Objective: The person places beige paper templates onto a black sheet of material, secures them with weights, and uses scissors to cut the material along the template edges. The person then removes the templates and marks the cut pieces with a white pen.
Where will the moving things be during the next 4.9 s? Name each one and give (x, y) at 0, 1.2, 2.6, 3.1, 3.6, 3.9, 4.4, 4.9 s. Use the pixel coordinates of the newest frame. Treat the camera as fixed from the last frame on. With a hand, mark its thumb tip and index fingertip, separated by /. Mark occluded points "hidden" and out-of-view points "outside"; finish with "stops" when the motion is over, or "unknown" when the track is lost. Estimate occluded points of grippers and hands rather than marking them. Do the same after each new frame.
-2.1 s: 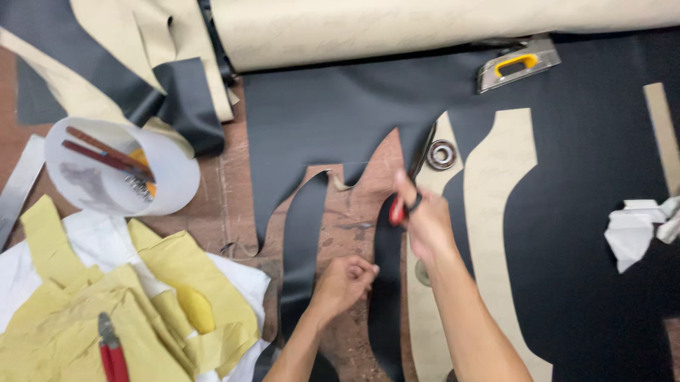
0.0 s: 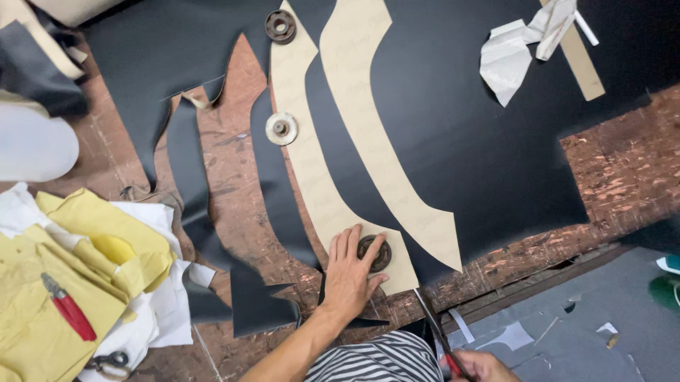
scissors with red and black handles: (442, 340) (456, 247) (423, 244) (403, 247) (386, 243) (378, 240) (368, 233) (361, 226)
left hand: (386, 278)/(382, 233) (389, 279)/(376, 245) (347, 223)/(343, 195) (344, 225)/(339, 192) (341, 226)/(327, 179) (343, 223)/(327, 178) (323, 208)/(319, 168) (324, 206)/(319, 167)
right hand: (451, 376)/(441, 359) (474, 285)/(470, 264) (430, 282)/(433, 261) (404, 283)/(408, 267) (384, 283)/(392, 271) (373, 279)/(386, 271) (363, 276)/(377, 268) (348, 267)/(365, 260)

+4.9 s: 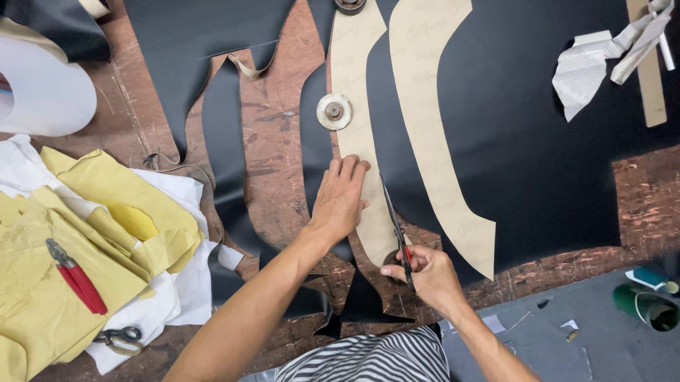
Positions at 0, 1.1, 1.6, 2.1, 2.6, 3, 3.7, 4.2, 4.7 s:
scissors with red and black handles: (398, 229) (386, 206) (383, 194) (378, 171) (376, 154) (375, 149) (367, 126) (359, 110) (349, 96)
left hand: (365, 205)/(368, 164) (361, 172)/(362, 131) (348, 157)/(358, 92) (347, 155)/(358, 89) (353, 135)/(356, 84) (341, 68)/(371, 5) (339, 68)/(375, 11) stops
right hand: (383, 271)/(398, 264) (367, 240)/(380, 235) (363, 226)/(378, 222) (358, 204)/(373, 202) (354, 186)/(369, 185) (353, 182)/(367, 181) (342, 154)/(356, 156) (332, 135)/(343, 142) (319, 115)/(326, 124)

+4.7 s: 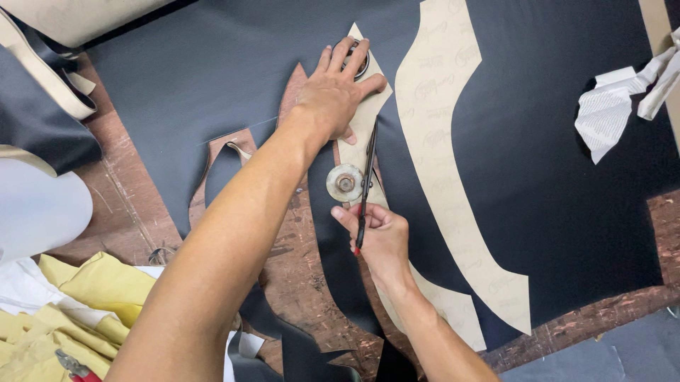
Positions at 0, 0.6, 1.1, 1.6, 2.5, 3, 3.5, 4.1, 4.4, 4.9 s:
scissors with red and black handles: (367, 185) (358, 170) (352, 163) (352, 152) (377, 152) (419, 139) (415, 131) (401, 106) (395, 98) (387, 88)
left hand: (348, 144)/(383, 84) (347, 144)/(381, 86) (345, 145)/(380, 87) (343, 143)/(379, 88) (341, 139)/(376, 81) (345, 145)/(370, 73) (345, 144)/(366, 75) stops
right hand: (337, 210)/(345, 215) (324, 187)/(331, 196) (319, 174)/(324, 185) (318, 162)/(321, 174) (359, 170)/(357, 185) (421, 178)/(424, 172) (411, 171)/(419, 164) (394, 146)/(407, 141) (386, 138)/(401, 133) (378, 127)/(394, 121)

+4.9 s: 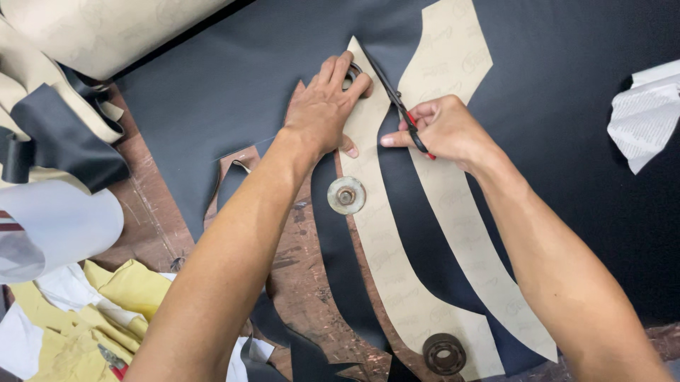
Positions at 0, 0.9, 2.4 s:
scissors with red and black handles: (397, 101) (628, 213) (635, 271)
dark metal bearing weight with shiny rim: (347, 75) (305, 144) (283, 225)
rusty brown bearing weight: (444, 353) (444, 353) (409, 317)
left hand: (351, 161)/(367, 89) (322, 155)/(327, 141) (420, 344)/(426, 327)
right hand: (384, 144)/(403, 136) (593, 245)/(639, 186) (625, 283)/(625, 273)

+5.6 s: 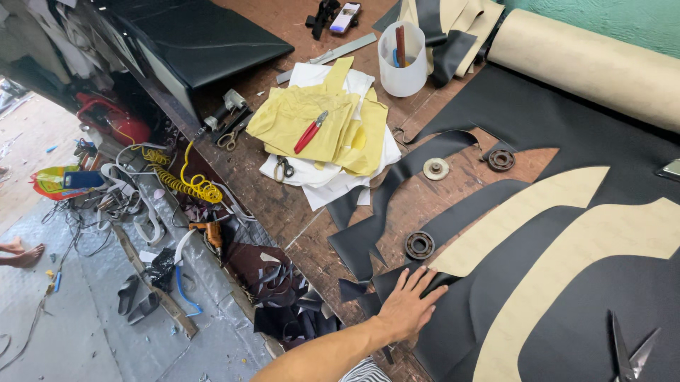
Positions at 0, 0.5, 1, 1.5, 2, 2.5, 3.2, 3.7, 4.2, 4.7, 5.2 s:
curved beige template with pointed tip: (510, 215) (516, 216) (511, 214) (518, 217) (509, 227) (481, 248) (488, 247) (489, 247) (489, 244) (491, 247) (531, 236)
white pen: hidden hidden outside outside outside (467, 381) (467, 380) (456, 381) (459, 375) (505, 381) outside
left hand: (433, 313)/(446, 289) (444, 349)/(462, 328) (437, 284)/(438, 261) (406, 260)/(414, 242) (411, 281)/(409, 273) (417, 306)/(419, 292) (423, 351)/(447, 338) (419, 373)/(444, 337) (419, 372)/(445, 335) (436, 360)/(450, 329) (452, 352)/(464, 319)

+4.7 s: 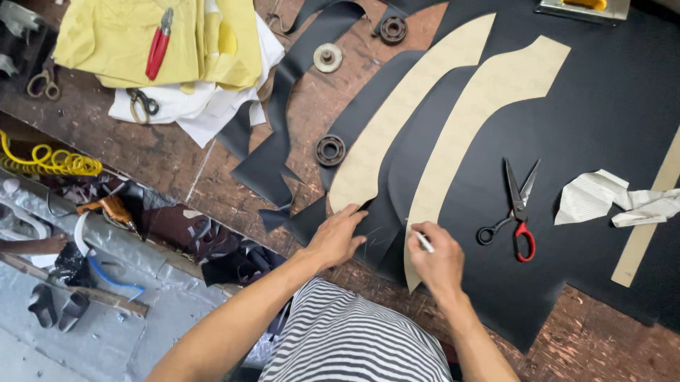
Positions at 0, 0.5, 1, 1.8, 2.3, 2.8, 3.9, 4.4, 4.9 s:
curved beige template with pointed tip: (395, 111) (432, 87) (426, 82) (426, 82) (417, 118) (417, 129) hidden hidden hidden
white pen: (422, 239) (439, 254) (388, 242) (393, 230) (477, 244) (436, 281) hidden (491, 269) (583, 232)
left hand: (364, 240)/(372, 208) (377, 227)/(383, 194) (365, 241)/(381, 194) (367, 244)/(380, 195) (377, 225)/(410, 194) (419, 139)/(402, 109) outside (450, 155)/(463, 126) (445, 198)/(465, 142)
right hand: (413, 234)/(414, 226) (426, 244)/(427, 235) (379, 241)/(377, 233) (385, 226)/(384, 219) (465, 236)/(467, 228) (429, 271)/(433, 266) (447, 221)/(449, 216) (482, 254)/(484, 244) (535, 223)/(572, 208)

